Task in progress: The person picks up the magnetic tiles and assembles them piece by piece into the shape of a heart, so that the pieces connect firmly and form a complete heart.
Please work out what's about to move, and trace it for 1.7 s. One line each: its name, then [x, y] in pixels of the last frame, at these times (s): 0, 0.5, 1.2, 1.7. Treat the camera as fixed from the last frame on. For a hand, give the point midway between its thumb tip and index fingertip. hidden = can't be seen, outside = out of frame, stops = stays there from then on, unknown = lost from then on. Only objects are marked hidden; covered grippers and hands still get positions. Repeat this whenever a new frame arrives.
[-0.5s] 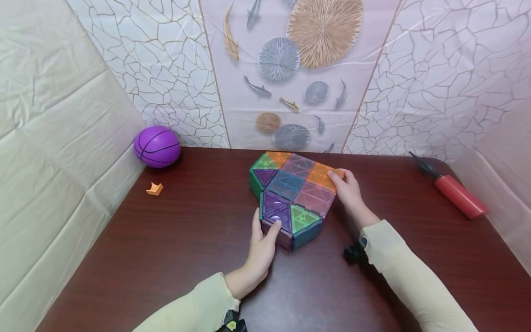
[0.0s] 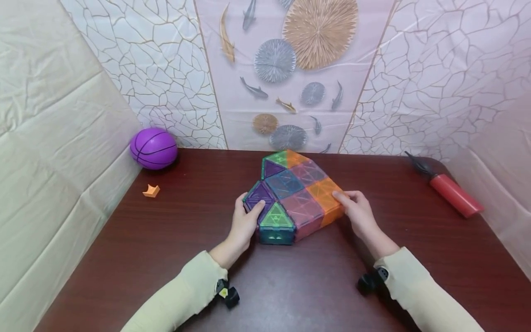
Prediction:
left hand: [262, 196] [257, 183] [251, 208] [250, 201]
right hand: [342, 193] [338, 215] [329, 165] [329, 171]

